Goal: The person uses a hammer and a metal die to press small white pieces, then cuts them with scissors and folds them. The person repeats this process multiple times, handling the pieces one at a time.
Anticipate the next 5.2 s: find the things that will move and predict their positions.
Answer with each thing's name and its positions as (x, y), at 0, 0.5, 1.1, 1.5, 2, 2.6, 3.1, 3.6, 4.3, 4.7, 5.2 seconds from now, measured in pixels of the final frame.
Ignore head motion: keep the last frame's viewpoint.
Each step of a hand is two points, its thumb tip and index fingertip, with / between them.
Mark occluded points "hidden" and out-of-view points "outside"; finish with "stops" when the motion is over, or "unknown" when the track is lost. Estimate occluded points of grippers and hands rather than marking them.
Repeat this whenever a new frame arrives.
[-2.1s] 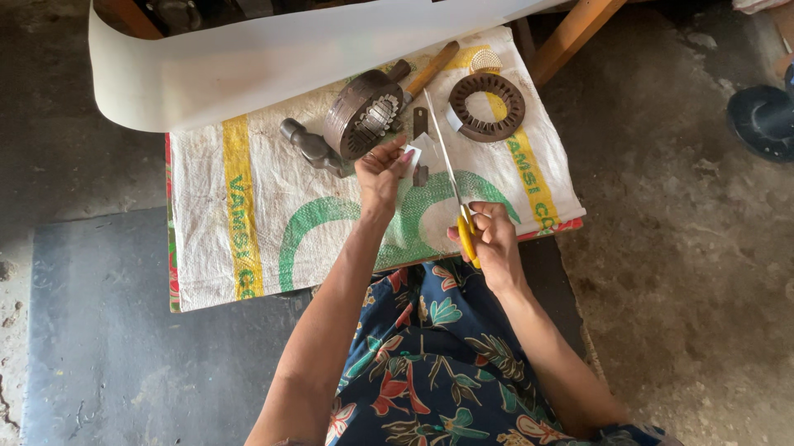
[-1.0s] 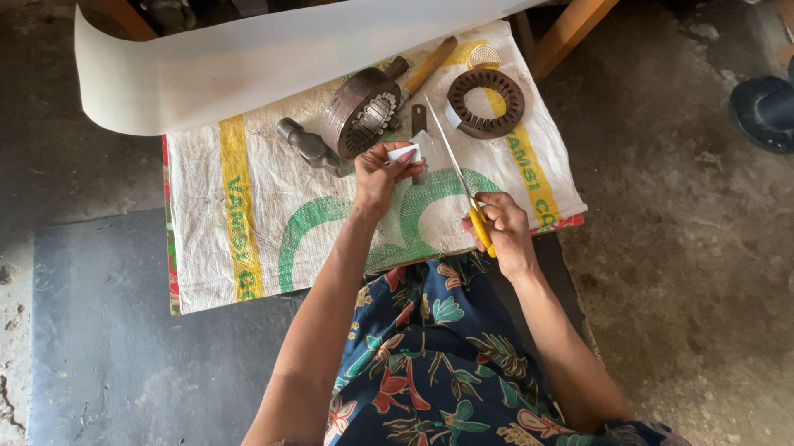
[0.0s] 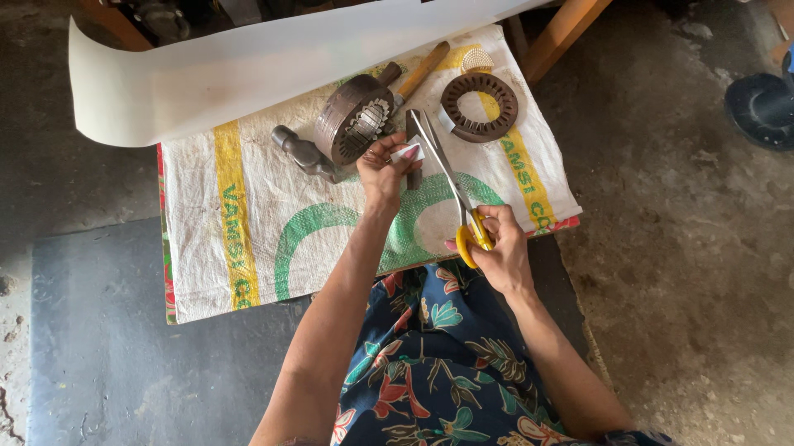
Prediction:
left hand: (412, 151)/(406, 136) (410, 151)/(408, 137) (411, 153)/(409, 138) (410, 151)/(408, 136) (410, 152)/(409, 137) (411, 152)/(411, 137) (410, 152)/(410, 136) (411, 151)/(411, 136) (385, 140)/(403, 130) (368, 136)/(395, 122) (412, 157)/(409, 133)
right hand: (460, 241)/(478, 213) (450, 243)/(469, 210) (441, 245)/(467, 209) (442, 245)/(465, 209) (444, 244)/(465, 210) (458, 238)/(465, 212) (460, 236)/(465, 210) (466, 237)/(467, 209) (474, 217)/(477, 201) (478, 223)/(484, 202) (464, 224)/(485, 207)

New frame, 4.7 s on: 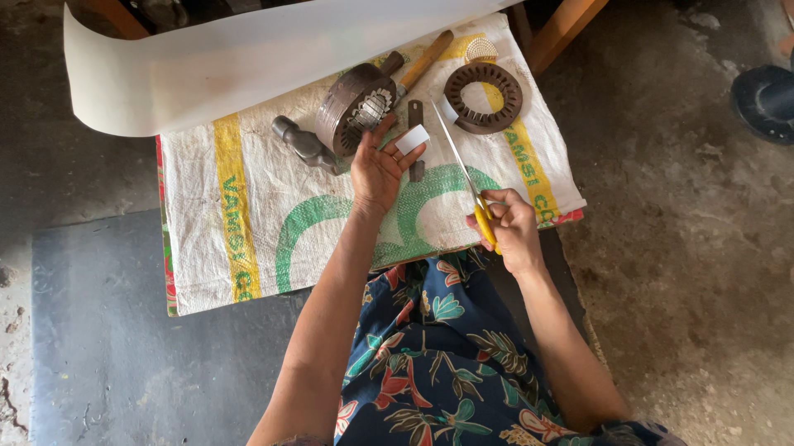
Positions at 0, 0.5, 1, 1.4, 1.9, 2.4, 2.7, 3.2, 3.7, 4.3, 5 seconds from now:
yellow-handled scissors: (471, 190) (469, 187) (467, 188) (467, 187) (467, 186) (466, 187) (468, 187) (465, 192) (457, 195) stops
left hand: (366, 129)/(393, 116) (410, 151)/(407, 127) (415, 147)/(406, 137) (414, 148)/(408, 137) (403, 139)/(406, 141) (402, 144)/(396, 151) (414, 144)/(408, 135) (409, 140)/(405, 123) stops
right hand: (476, 218)/(482, 196) (463, 218)/(483, 201) (461, 217)/(482, 199) (462, 217)/(481, 199) (473, 212)/(483, 198) (460, 218)/(479, 199) (476, 214)/(482, 194) (471, 231)/(480, 206) (463, 238)/(476, 207) stops

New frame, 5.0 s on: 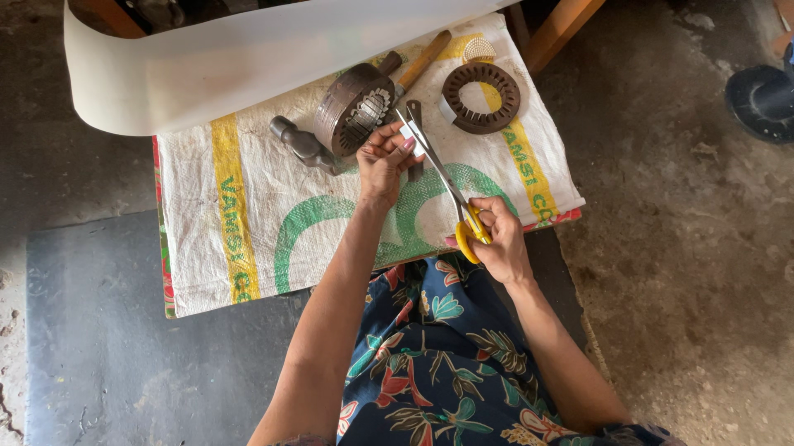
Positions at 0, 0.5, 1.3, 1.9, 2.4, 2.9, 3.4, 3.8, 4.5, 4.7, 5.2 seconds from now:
yellow-handled scissors: (454, 193) (455, 194) (456, 194) (454, 194) (452, 194) (451, 192) (451, 191) (456, 182) (462, 141) (461, 138) (455, 137)
small white insulation piece: (412, 139) (412, 138) (412, 137) (415, 140) (413, 139) (413, 140) (416, 142) (413, 145) (403, 164) (404, 166) (391, 164)
left hand: (409, 141)/(405, 125) (411, 141)/(407, 124) (409, 139)/(405, 123) (412, 142)/(408, 126) (409, 143)/(406, 125) (411, 143)/(408, 126) (415, 146)/(412, 129) (415, 153)/(411, 140) (397, 164)/(396, 154) (398, 165)/(399, 155) (382, 162)/(383, 151)
right hand: (461, 238)/(469, 205) (463, 233)/(470, 206) (467, 237)/(467, 207) (464, 233)/(466, 208) (465, 235)/(464, 206) (460, 233)/(462, 204) (459, 230)/(461, 202) (465, 218)/(471, 189) (461, 175)/(475, 142) (461, 176)/(475, 139) (417, 167)/(424, 143)

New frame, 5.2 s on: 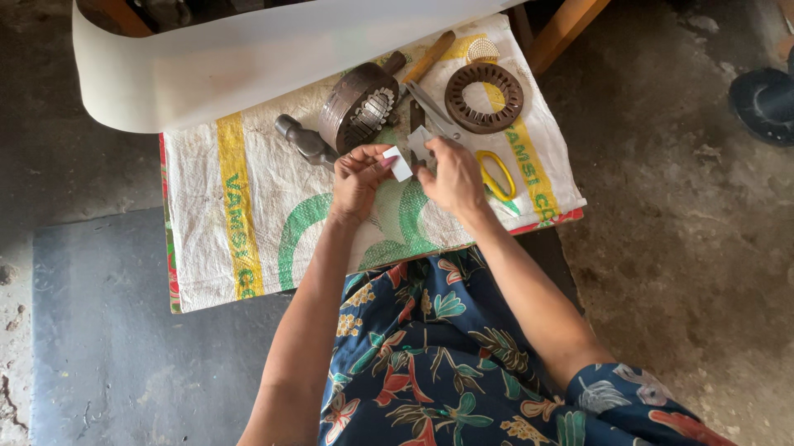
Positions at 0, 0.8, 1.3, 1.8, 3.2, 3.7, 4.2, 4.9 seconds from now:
flat dark metal strip: (418, 139) (434, 130) stops
left hand: (388, 161)/(389, 150) (397, 165)/(398, 156) (397, 159)/(399, 155) (402, 158)/(402, 158) (402, 159)/(401, 159) (405, 161)/(404, 160) (408, 164)/(405, 163) (411, 163)/(407, 163)
right hand: (422, 167)/(430, 143) (420, 160)/(417, 145) (407, 161)/(409, 158) (408, 158)/(410, 159) (409, 160)/(409, 152) (413, 157)/(411, 157) (416, 160)/(412, 160) (420, 161)/(414, 160)

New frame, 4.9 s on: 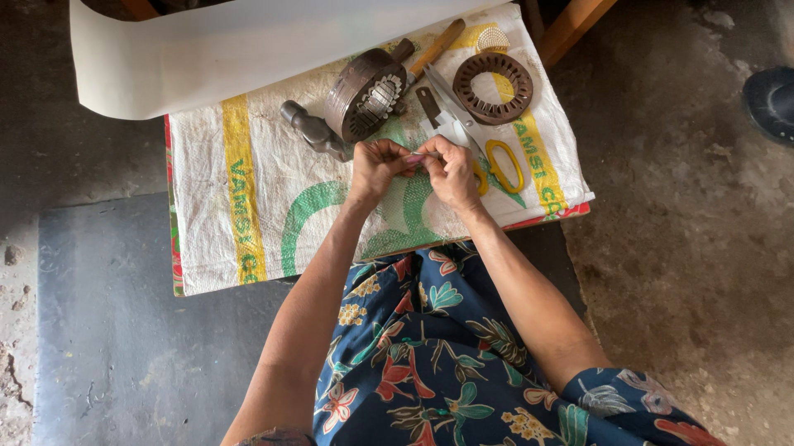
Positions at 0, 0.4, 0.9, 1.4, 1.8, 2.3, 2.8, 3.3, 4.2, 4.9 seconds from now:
left hand: (416, 157)/(412, 158) (415, 157)/(412, 156) (417, 159)/(410, 160) (414, 157)/(410, 157) (408, 161)/(407, 161) (412, 154)/(404, 142) (411, 151)/(408, 150) (401, 143)/(406, 145) (405, 147)/(405, 152) (416, 156)/(407, 156)
right hand: (425, 156)/(419, 155) (422, 155)/(419, 155) (424, 156)/(417, 156) (420, 154)/(414, 153) (412, 154)/(417, 155) (417, 148)/(419, 153) (419, 144)/(422, 147) (426, 137)/(427, 148) (413, 158)/(415, 158) (420, 163)/(413, 160)

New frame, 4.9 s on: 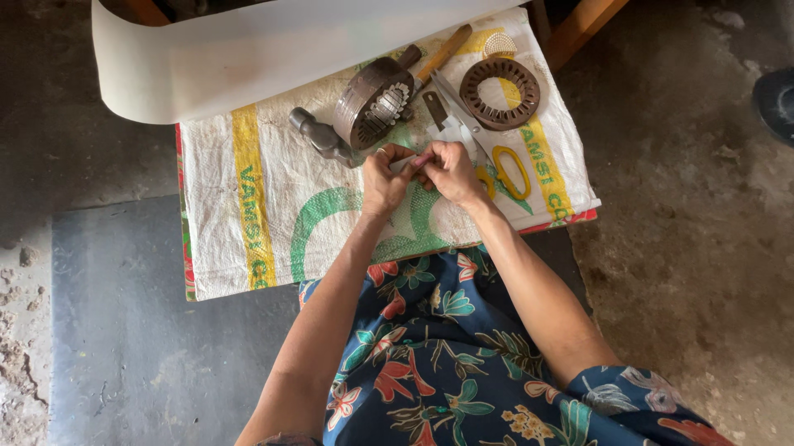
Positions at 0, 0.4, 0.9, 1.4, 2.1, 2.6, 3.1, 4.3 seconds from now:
flat dark metal strip: (447, 129) (447, 129) (447, 129) (447, 129) (447, 129) (443, 140) (465, 152) (449, 116)
left hand: (419, 159)/(410, 160) (415, 158)/(411, 165) (410, 156)/(405, 167) (405, 158)/(401, 168) (419, 157)/(413, 160) (413, 161)/(412, 161) (416, 189)/(409, 176) (403, 196)/(406, 171)
right hand: (423, 167)/(416, 164) (418, 172)/(419, 174) (417, 173)/(419, 175) (414, 173)/(413, 173) (456, 166)/(464, 151) (456, 161)/(466, 145) (464, 169)/(466, 162) (426, 152)/(430, 142)

